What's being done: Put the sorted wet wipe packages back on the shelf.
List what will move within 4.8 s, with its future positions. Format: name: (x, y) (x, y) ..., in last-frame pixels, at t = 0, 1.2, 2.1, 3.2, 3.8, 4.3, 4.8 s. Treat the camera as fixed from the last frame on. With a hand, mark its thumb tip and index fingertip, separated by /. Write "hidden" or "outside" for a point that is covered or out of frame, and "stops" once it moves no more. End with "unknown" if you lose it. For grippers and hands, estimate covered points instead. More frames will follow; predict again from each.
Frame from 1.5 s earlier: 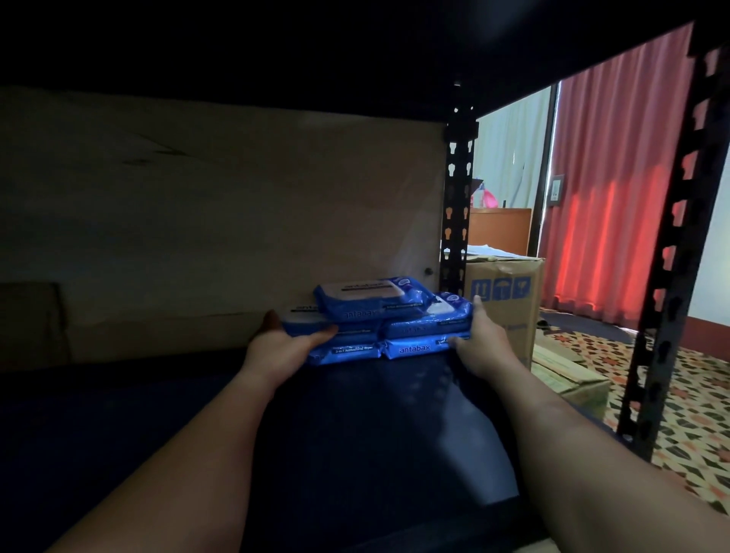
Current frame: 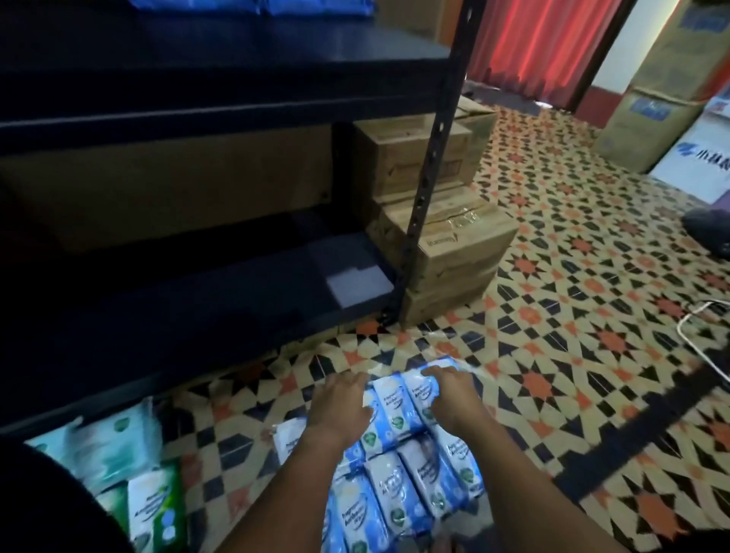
stack of small blue-white wipe packs: (429, 387) (462, 362) (421, 33) (361, 13) (354, 6) (363, 8) (363, 8)
stack of small blue-white wipe packs: (396, 407) (442, 370) (357, 25) outside outside stops
left hand: (371, 403)/(365, 371) (445, 379)/(441, 327) (370, 40)/outside (297, 8)/outside (314, 15)/outside (324, 159)/(325, 140) (366, 407)/(350, 362)
right hand: (443, 398)/(425, 369) (461, 377)/(460, 351) (422, 37)/outside (372, 39)/outside (363, 37)/outside (369, 121)/(378, 81) (383, 377)/(385, 351)

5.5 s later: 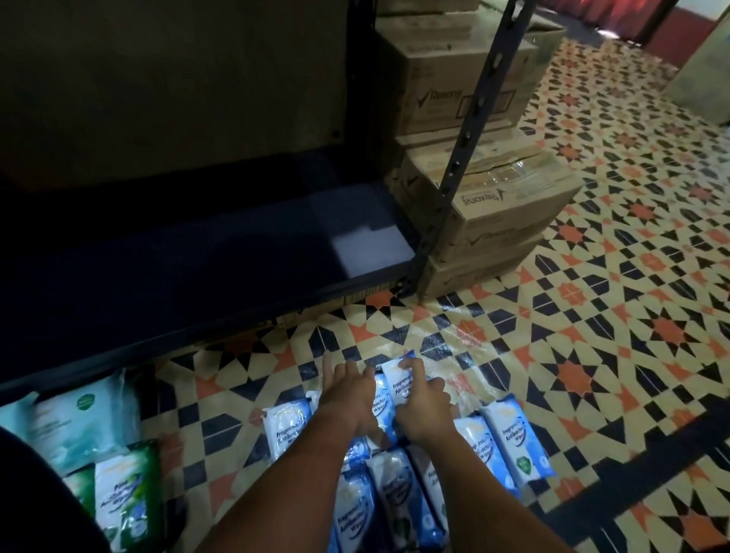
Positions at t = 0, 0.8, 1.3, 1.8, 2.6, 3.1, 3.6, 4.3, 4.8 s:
stack of small blue-white wipe packs: (400, 380) (418, 379) (422, 361) (400, 253) hidden hidden outside outside outside
stack of small blue-white wipe packs: (381, 405) (385, 400) (381, 379) (337, 276) outside outside outside outside outside
left hand: (392, 443)/(366, 358) (394, 382)/(393, 341) (384, 362)/(379, 324) (335, 221)/(323, 201) unknown
right hand: (403, 412)/(397, 369) (412, 405)/(412, 358) (414, 379)/(421, 334) (372, 272)/(403, 198) unknown

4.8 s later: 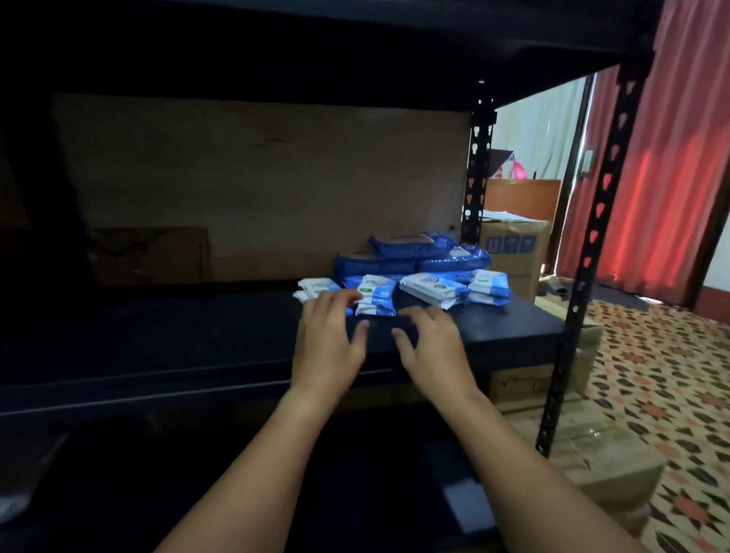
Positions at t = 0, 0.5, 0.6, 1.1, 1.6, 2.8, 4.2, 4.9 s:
stack of small blue-white wipe packs: outside outside outside outside outside (349, 394) (254, 310) (245, 305)
stack of small blue-white wipe packs: outside outside outside outside outside (276, 419) (175, 313) (168, 312)
left hand: (363, 324)/(359, 297) outside outside outside outside (289, 389)/(299, 367) (200, 329)/(210, 309) (179, 329)/(197, 293)
right hand: (396, 332)/(401, 311) outside outside outside outside (343, 392)/(379, 343) (254, 328)/(250, 302) (253, 327)/(243, 291)

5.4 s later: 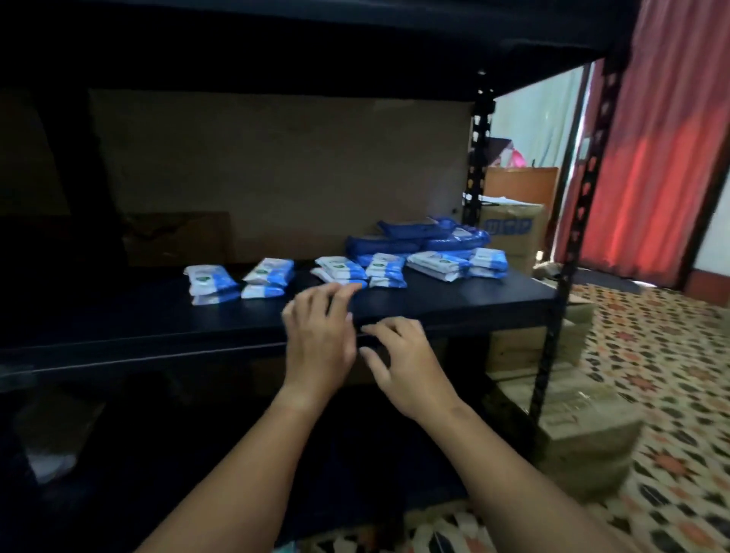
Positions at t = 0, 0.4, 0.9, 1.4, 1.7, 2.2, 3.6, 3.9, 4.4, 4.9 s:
stack of small blue-white wipe packs: outside outside outside outside outside (627, 495) (518, 285) (512, 282) (520, 283) (520, 283)
stack of small blue-white wipe packs: outside outside outside outside outside (595, 511) (487, 293) (481, 288) (472, 290) (472, 290)
left hand: (349, 323)/(355, 287) (544, 519)/(538, 474) outside outside outside outside/(563, 453) (493, 304)/(481, 276) (488, 297)/(478, 273) (527, 461)/(520, 423) outside
right hand: (364, 353)/(365, 332) (574, 493)/(572, 467) outside outside outside (620, 527)/(647, 500) (529, 298)/(527, 276) (523, 295)/(524, 267) (567, 437)/(569, 399) outside

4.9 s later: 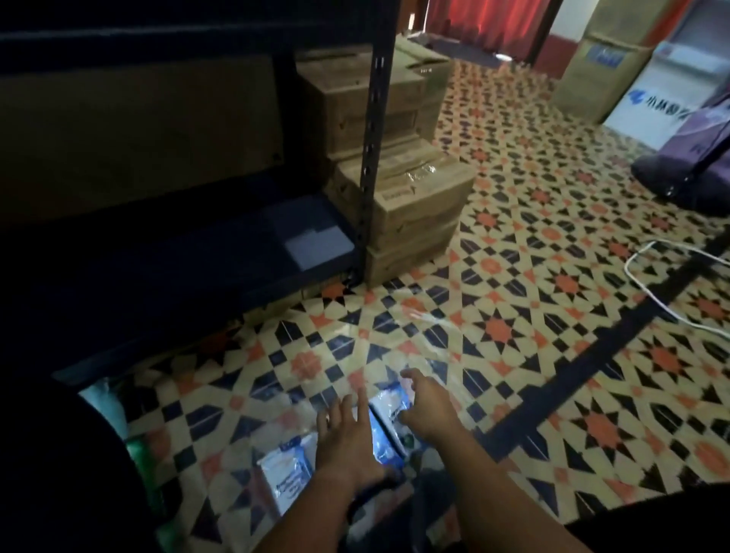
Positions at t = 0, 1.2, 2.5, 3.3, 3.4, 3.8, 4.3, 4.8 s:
stack of small blue-white wipe packs: (396, 413) (371, 316) outside outside stops
stack of small blue-white wipe packs: (379, 437) (346, 342) outside outside stops
stack of small blue-white wipe packs: (311, 453) (311, 453) (311, 453) (311, 453) (311, 453) (327, 467) (307, 455) (7, 313)
stack of small blue-white wipe packs: (285, 475) (285, 475) (285, 475) (285, 475) (285, 475) (297, 485) (278, 473) outside
left hand: (402, 464)/(358, 384) (372, 367)/(324, 282) outside (223, 324)/(192, 274) (258, 385)/(232, 346) (293, 469)/(259, 466) (287, 462)/(262, 452) outside
right hand: (401, 414)/(403, 372) (365, 340)/(383, 307) outside (242, 254)/(259, 212) (273, 317)/(284, 277) (321, 460)/(331, 409) (305, 463)/(311, 410) (4, 314)/(35, 281)

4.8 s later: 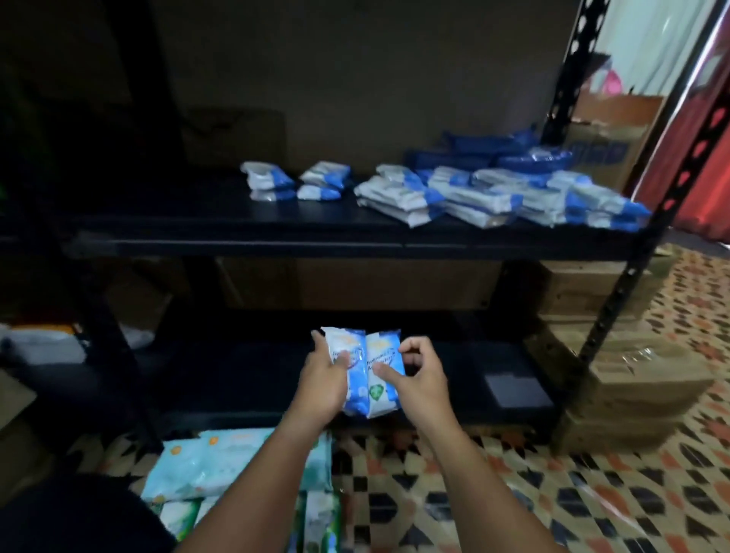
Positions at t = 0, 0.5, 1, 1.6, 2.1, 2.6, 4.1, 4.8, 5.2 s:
stack of small blue-white wipe packs: (506, 179) (506, 179) (506, 179) (506, 179) (506, 179) (506, 179) (534, 182) (544, 186) (547, 181)
stack of small blue-white wipe packs: (384, 371) (312, 206) (311, 201) (313, 196) (305, 198) hidden (385, 192) stops
stack of small blue-white wipe packs: (348, 367) (264, 204) (271, 189) (255, 189) (233, 187) (226, 189) hidden hidden hidden
left hand: (347, 348)/(315, 326) (262, 188)/(273, 187) (260, 177)/(251, 163) (280, 222)/(290, 196) (263, 223)/(281, 183) (313, 174)/(316, 122) (525, 178)/(521, 172) (534, 175)/(524, 176) (541, 169)/(527, 170)
right hand: (375, 370)/(398, 358) (322, 186)/(331, 179) (317, 175)/(328, 176) (317, 217)/(317, 179) (306, 222)/(309, 176) (353, 188)/(357, 157) (572, 168)/(575, 177) (581, 168)/(577, 174) (580, 170)/(572, 176)

